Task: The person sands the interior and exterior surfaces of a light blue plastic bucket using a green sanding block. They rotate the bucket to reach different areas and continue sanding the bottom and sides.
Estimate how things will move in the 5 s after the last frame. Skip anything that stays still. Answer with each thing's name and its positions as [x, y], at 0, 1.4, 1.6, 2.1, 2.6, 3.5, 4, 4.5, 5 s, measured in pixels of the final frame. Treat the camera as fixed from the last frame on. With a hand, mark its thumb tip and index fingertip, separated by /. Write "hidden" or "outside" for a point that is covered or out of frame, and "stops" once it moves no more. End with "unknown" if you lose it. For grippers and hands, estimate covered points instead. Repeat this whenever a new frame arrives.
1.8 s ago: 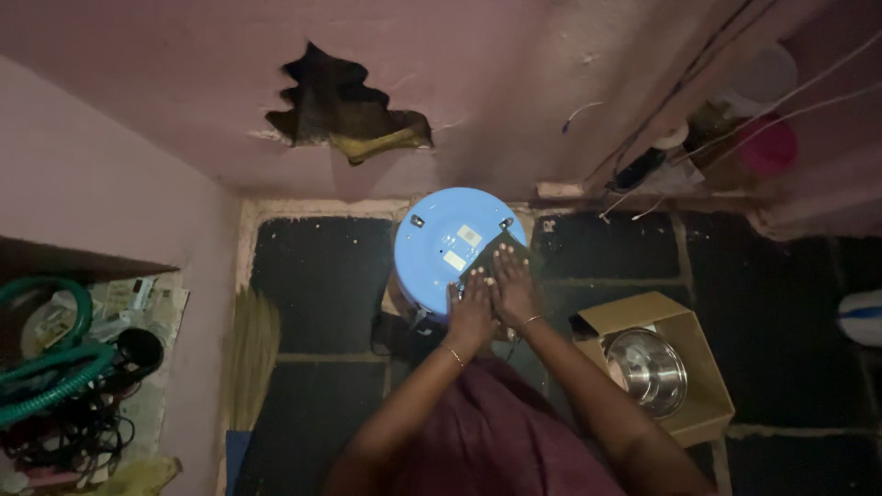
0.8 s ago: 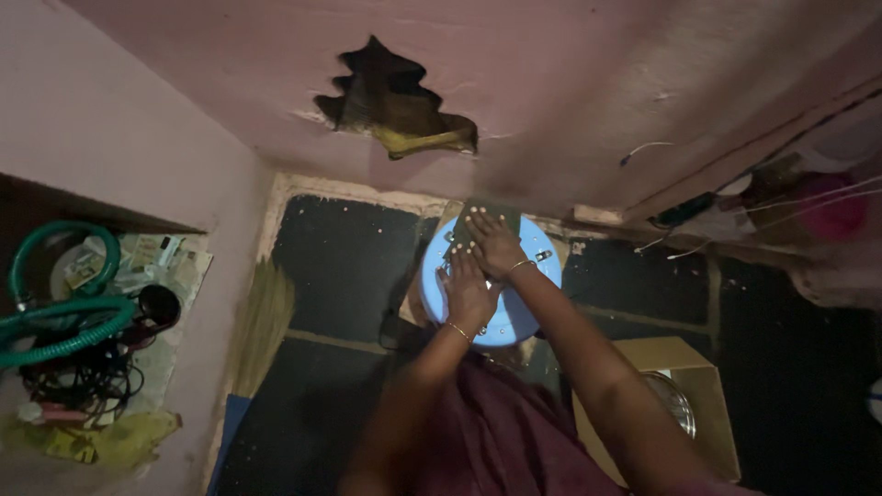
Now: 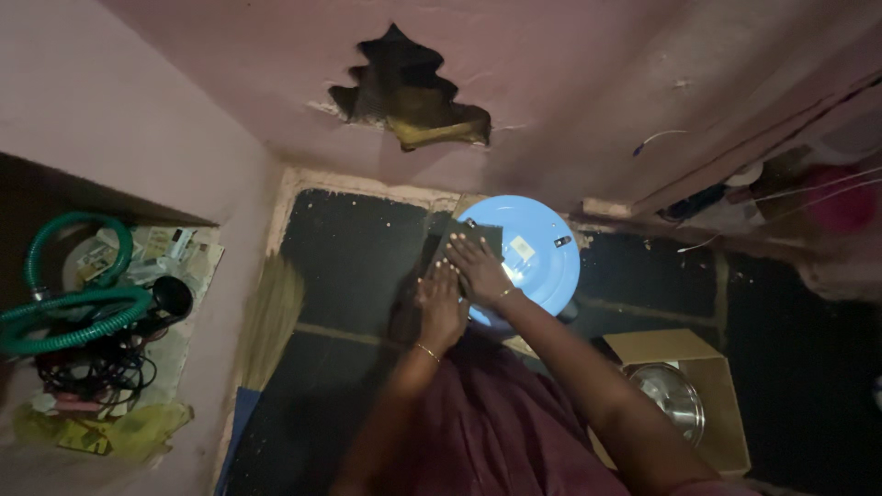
light blue plastic bucket: [513, 262] [513, 262] [513, 262] [513, 262] [506, 263] [504, 282] [497, 284] [512, 284] [506, 284]
dark green sanding pad: [466, 254] [539, 310] [552, 290] [516, 251] [505, 205] [566, 323] [570, 321] hidden hidden
left hand: [465, 298]/[451, 268] [583, 391]/[597, 375] outside/[662, 488] [611, 446]/[619, 421] [434, 285]/[423, 292] [436, 238]/[446, 251] [436, 236]/[450, 248] [442, 231]/[454, 242] [439, 228]/[432, 257]
right hand: [459, 275]/[447, 246] [527, 335]/[534, 307] [542, 307]/[556, 278] [496, 264]/[509, 229] [498, 207]/[502, 181] [583, 309]/[573, 313] [578, 313]/[583, 307] [595, 316]/[581, 311] [574, 305]/[554, 296]

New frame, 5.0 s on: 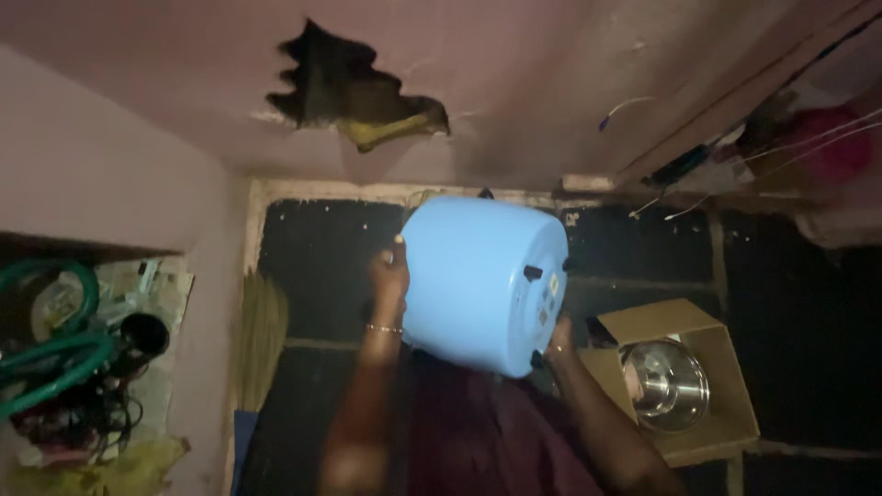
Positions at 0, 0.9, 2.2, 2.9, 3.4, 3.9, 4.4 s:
light blue plastic bucket: [482, 284] [468, 279] [485, 272] [500, 272] [497, 276] [501, 286] [506, 264]
dark green sanding pad: hidden hidden [514, 234] [492, 257] [553, 251] [523, 228] [525, 240]
left hand: [402, 238]/[401, 268] [392, 244]/[399, 262] [440, 235]/[441, 243] [451, 235]/[462, 225] [483, 250]/[490, 238] [471, 267]/[477, 255] [480, 229]/[486, 237]
right hand: [555, 296]/[534, 289] [512, 290]/[504, 304] [491, 245]/[503, 210] [466, 292]/[465, 248] [536, 262]/[547, 224] [514, 225]/[516, 193] [497, 266]/[505, 221]

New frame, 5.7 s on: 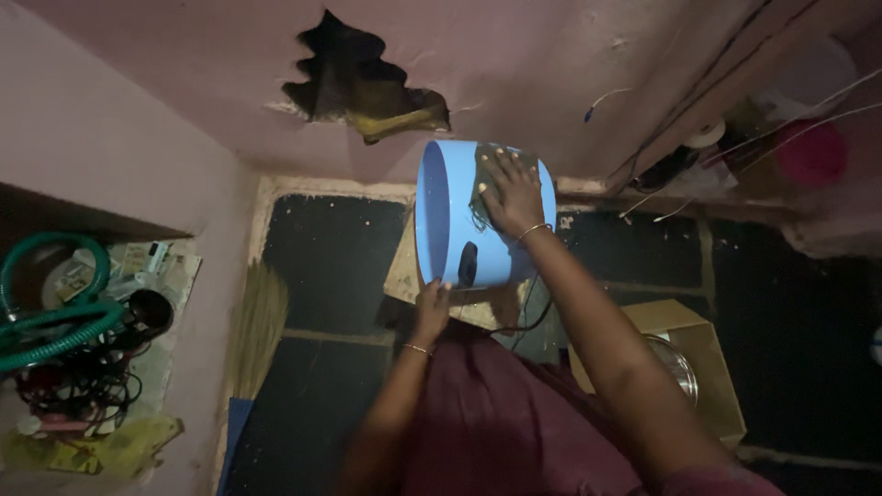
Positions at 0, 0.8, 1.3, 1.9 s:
light blue plastic bucket: [484, 215] [475, 213] [469, 227] [480, 231]
dark green sanding pad: [503, 179] [506, 186] [494, 234] [498, 199]
left hand: [448, 285]/[446, 283] [448, 245]/[447, 259] [453, 225]/[449, 244] [481, 232]/[480, 237]
right hand: [482, 191]/[486, 159] [481, 201]/[485, 172] [469, 264]/[468, 231] [485, 217]/[490, 184]

